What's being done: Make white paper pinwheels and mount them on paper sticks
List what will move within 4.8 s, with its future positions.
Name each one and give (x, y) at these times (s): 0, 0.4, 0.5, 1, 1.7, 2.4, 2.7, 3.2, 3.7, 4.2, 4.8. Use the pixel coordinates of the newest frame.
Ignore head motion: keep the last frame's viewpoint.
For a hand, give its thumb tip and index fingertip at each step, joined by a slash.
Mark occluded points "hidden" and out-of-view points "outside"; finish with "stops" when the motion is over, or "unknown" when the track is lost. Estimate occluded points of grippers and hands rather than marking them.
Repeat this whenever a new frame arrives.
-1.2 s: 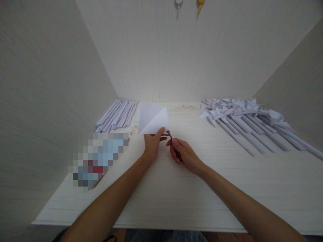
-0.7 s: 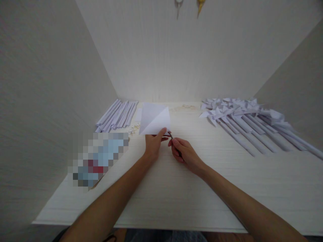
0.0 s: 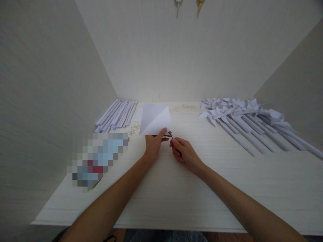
creased white paper square: (155, 120) (154, 119) (152, 119) (166, 123) (171, 129) (166, 126) (158, 125) (162, 126) (163, 125) (164, 127) (165, 128)
small metal thread snips: (175, 143) (175, 144) (175, 144) (184, 138) (202, 131) (182, 138) (182, 137) (183, 138) (184, 135) stops
left hand: (167, 128)/(166, 128) (166, 128)/(164, 127) (165, 128)/(162, 126) (175, 133)/(171, 135) (176, 137)/(173, 136) (174, 135)/(169, 139) (169, 131)/(165, 133) (172, 134)/(170, 136) stops
right hand: (171, 139)/(171, 147) (171, 140)/(170, 146) (171, 141)/(171, 145) (173, 138)/(177, 141) (190, 129)/(194, 133) (173, 139)/(179, 145) (173, 140)/(175, 144) (172, 140)/(174, 142) (173, 137)/(176, 142) stops

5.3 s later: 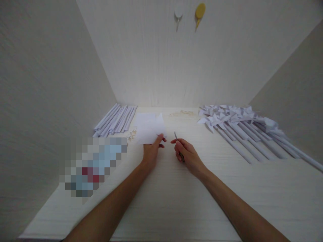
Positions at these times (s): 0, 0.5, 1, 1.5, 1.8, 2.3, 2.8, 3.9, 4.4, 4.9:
creased white paper square: (150, 130) (151, 130) (151, 130) (151, 129) (151, 130) (151, 129) (151, 130) (161, 130) (169, 129) (169, 133)
small metal thread snips: (179, 144) (173, 146) (173, 146) (173, 147) (173, 147) (173, 147) (173, 147) (182, 145) (191, 142) (193, 140)
left hand: (163, 135)/(162, 136) (164, 135)/(163, 136) (163, 135)/(163, 136) (164, 135)/(164, 137) (164, 135)/(164, 137) (164, 135)/(164, 136) (164, 135)/(164, 137) (171, 139)/(168, 140) (163, 134)/(162, 134) (173, 142)/(171, 138)
right hand: (175, 141)/(171, 144) (170, 146)/(168, 151) (170, 147)/(168, 152) (170, 146)/(168, 151) (170, 146)/(168, 151) (170, 146)/(169, 152) (170, 146)/(169, 152) (169, 147)/(173, 148) (179, 140)/(184, 143) (181, 138)/(184, 143)

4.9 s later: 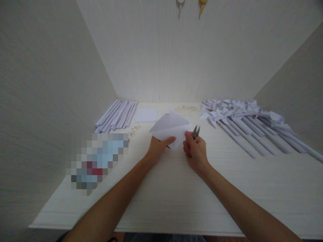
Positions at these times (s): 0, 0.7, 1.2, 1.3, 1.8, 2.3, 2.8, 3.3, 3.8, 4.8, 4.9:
creased white paper square: (171, 128) (161, 123) (159, 123) (160, 123) (165, 126) (167, 127) (166, 125) (167, 127) (152, 124) stops
small metal thread snips: (195, 135) (182, 140) (183, 140) (184, 140) (184, 140) (184, 140) (185, 139) (185, 139) (179, 139) (172, 142) (172, 141)
left hand: (175, 137)/(173, 133) (171, 132)/(167, 133) (168, 131)/(165, 131) (169, 132)/(166, 133) (172, 133)/(168, 136) (173, 135)/(169, 136) (174, 134)/(172, 136) (174, 135)/(171, 135) (164, 130)/(162, 129) stops
right hand: (183, 133)/(187, 138) (171, 141)/(173, 145) (172, 141)/(172, 144) (172, 142)/(173, 143) (170, 142)/(174, 144) (172, 139)/(176, 145) (175, 136)/(178, 145) (175, 137)/(178, 143) (175, 137)/(170, 137) (170, 141)/(168, 147) (170, 141)/(168, 147)

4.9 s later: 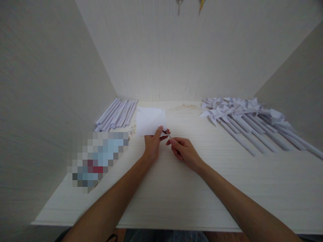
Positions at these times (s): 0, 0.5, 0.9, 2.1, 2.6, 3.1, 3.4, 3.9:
creased white paper square: (150, 121) (151, 121) (151, 121) (151, 122) (154, 123) (154, 123) (157, 123) (167, 126)
small metal thread snips: (172, 139) (171, 139) (171, 139) (190, 131) (188, 132) (188, 132) (190, 132) (194, 135)
left hand: (163, 127)/(163, 128) (163, 127)/(165, 129) (164, 127)/(165, 130) (163, 127)/(163, 128) (166, 129)/(167, 132) (166, 130)/(167, 132) (168, 131)/(168, 133) (176, 138)/(175, 141)
right hand: (170, 139)/(168, 145) (170, 139)/(168, 146) (169, 139)/(168, 147) (189, 132)/(188, 130) (189, 133)/(186, 134) (189, 134)/(187, 134) (187, 131)/(186, 129) (177, 136)/(177, 144)

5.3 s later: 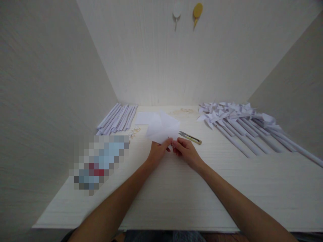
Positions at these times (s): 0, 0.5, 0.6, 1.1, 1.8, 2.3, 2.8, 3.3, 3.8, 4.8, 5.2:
creased white paper square: (163, 127) (164, 127) (163, 128) (165, 128) (170, 126) (169, 127) (168, 131) (166, 129) (164, 128) (168, 130) (167, 129)
left hand: (173, 139)/(171, 141) (172, 138)/(169, 138) (172, 138)/(169, 138) (173, 139)/(170, 138) (162, 131)/(160, 131) (165, 133)/(163, 133) (172, 138)/(169, 133) (170, 137)/(167, 136) (169, 135)/(166, 134) (172, 138)/(169, 135) (171, 136)/(168, 136)
right hand: (172, 141)/(175, 149) (172, 141)/(175, 148) (170, 143)/(174, 147) (173, 143)/(179, 147) (172, 143)/(174, 145) (178, 138)/(180, 142) (178, 136)/(181, 143) (172, 143)/(173, 148) (169, 148)/(171, 149) (169, 147)/(176, 151) (167, 147)/(173, 151)

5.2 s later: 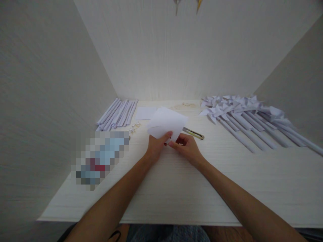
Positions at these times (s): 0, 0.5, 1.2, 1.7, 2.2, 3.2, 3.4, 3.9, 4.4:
creased white paper square: (168, 124) (170, 124) (174, 121) (169, 120) (167, 122) stops
right hand: (168, 142)/(174, 147) (169, 142)/(172, 148) (182, 130)/(186, 135) (175, 136)/(178, 143) (172, 139)/(173, 146) (169, 144)/(170, 145) (169, 145)/(170, 145) (168, 142)/(172, 147) (168, 144)/(173, 148)

